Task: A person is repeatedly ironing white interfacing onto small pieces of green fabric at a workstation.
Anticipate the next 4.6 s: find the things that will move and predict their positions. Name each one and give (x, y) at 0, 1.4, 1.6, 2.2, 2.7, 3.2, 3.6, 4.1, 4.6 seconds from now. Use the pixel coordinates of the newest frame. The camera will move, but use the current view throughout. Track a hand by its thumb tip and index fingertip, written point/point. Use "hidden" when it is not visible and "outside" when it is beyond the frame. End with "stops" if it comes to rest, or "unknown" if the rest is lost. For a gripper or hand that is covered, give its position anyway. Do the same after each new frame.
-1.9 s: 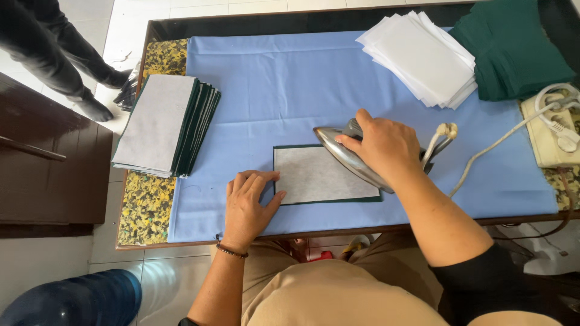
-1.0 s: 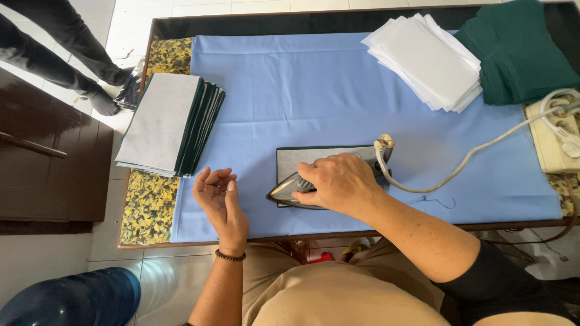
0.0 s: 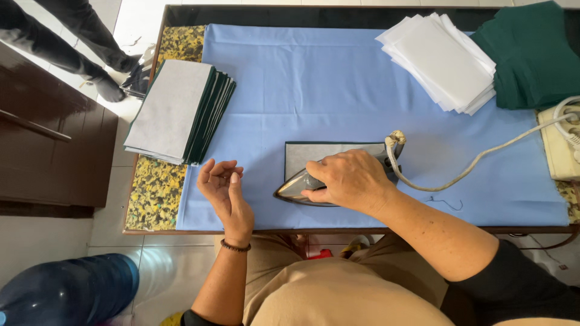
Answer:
grey and steel electric iron: (337, 179) (328, 144) (328, 145) (328, 145) (332, 141) (365, 143) (375, 143) (385, 179) (426, 173)
left hand: (232, 175)/(214, 162) (259, 172)/(232, 158) (261, 172)/(233, 157) (286, 185)/(254, 144) (288, 186)/(265, 144) (286, 186)/(288, 173) stops
right hand: (309, 193)/(327, 180) (301, 153)/(317, 137) (301, 153)/(316, 135) (302, 152)/(317, 133) (297, 141)/(321, 127) (332, 132)/(360, 124) (343, 129)/(371, 123) (353, 188)/(377, 177) (391, 172)/(419, 162)

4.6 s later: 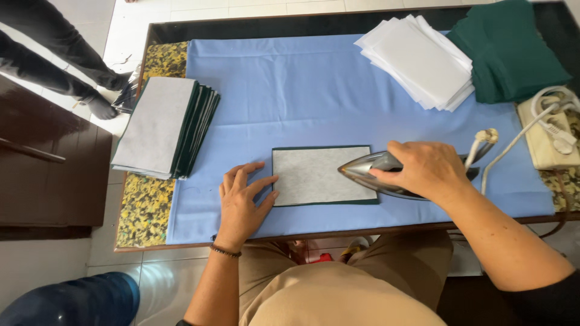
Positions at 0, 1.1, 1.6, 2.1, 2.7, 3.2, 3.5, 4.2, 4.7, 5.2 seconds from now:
grey and steel electric iron: (406, 172) (420, 166) (420, 166) (420, 166) (420, 166) (420, 166) (420, 166) (440, 164) (463, 157) (463, 157)
dark green fabric piece: (513, 47) (513, 47) (508, 46) (515, 44) (398, 207) (351, 226) (321, 187) (323, 178) (322, 177) (325, 173)
right hand: (372, 173)/(399, 161) (525, 74)/(522, 71) (529, 65)/(531, 62) (534, 38)/(540, 39) (427, 170)/(407, 173) (392, 220)/(390, 220) (358, 171)/(358, 172) (437, 158)/(433, 134) (360, 146)/(362, 142) (370, 146)/(374, 144)

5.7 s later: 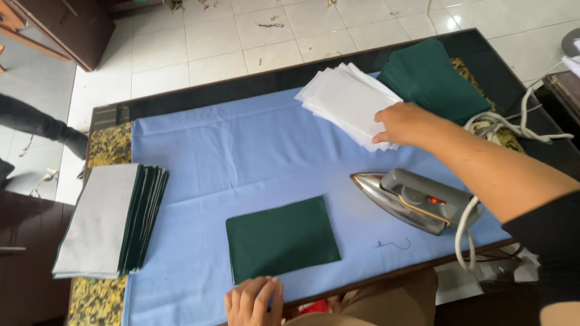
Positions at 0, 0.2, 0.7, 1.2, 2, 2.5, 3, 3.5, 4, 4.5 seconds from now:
grey and steel electric iron: (415, 199) (415, 199) (415, 199) (415, 199) (415, 199) (415, 199) (415, 199) (415, 199) (409, 206) (310, 229)
white interfacing sheet: (353, 104) (351, 105) (355, 105) (332, 220) (286, 242) (281, 244) (281, 244) (279, 248) (273, 256) (273, 256)
left hand: (279, 282)/(275, 279) (275, 283)/(275, 284) (278, 283)/(278, 284) (263, 287)/(254, 264) (243, 259)/(243, 254) (236, 260)/(237, 256) stops
right hand: (375, 142)/(379, 124) (370, 147)/(382, 135) (379, 120)/(374, 120) (371, 188)/(353, 183) (320, 217)/(322, 209) (319, 220)/(315, 212) (319, 223)/(317, 214) (320, 224)/(322, 211) (385, 180)/(417, 186) (277, 213)/(302, 206)

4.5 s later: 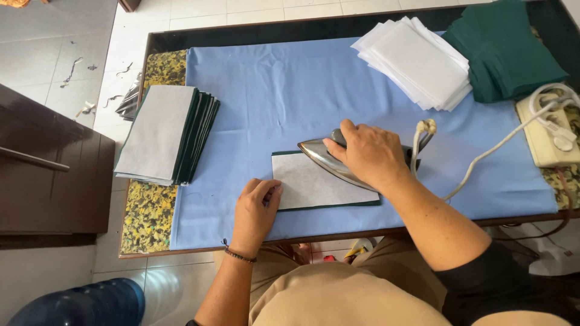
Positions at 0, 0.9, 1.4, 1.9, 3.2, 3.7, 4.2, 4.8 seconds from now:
grey and steel electric iron: (358, 163) (358, 159) (371, 161) (321, 171) (311, 187) (329, 179) (320, 167) (328, 168)
left hand: (278, 190)/(279, 185) (279, 197)/(279, 185) (277, 197)/(278, 186) (274, 197)/(273, 182) (244, 205)/(240, 196) (280, 202)/(265, 187) (278, 202)/(277, 191) (281, 200)/(280, 196)
right hand: (327, 144)/(352, 142) (326, 149)/(354, 147) (339, 143)/(370, 145) (287, 158)/(317, 157) (278, 197)/(302, 184) (295, 176)/(324, 171) (287, 161)/(312, 157) (296, 159)/(321, 153)

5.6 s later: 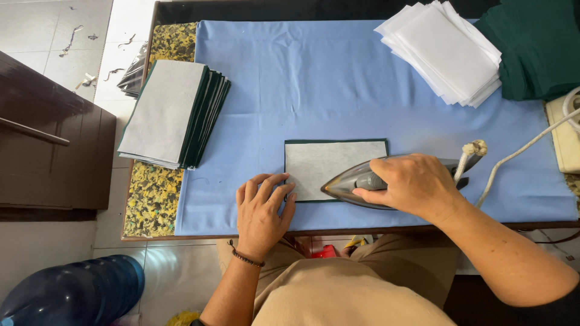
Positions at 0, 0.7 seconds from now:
grey and steel electric iron: (390, 184) (335, 183)
left hand: (292, 193)/(291, 186) (261, 199)/(249, 193)
right hand: (360, 192)/(387, 182) (301, 194)/(328, 181)

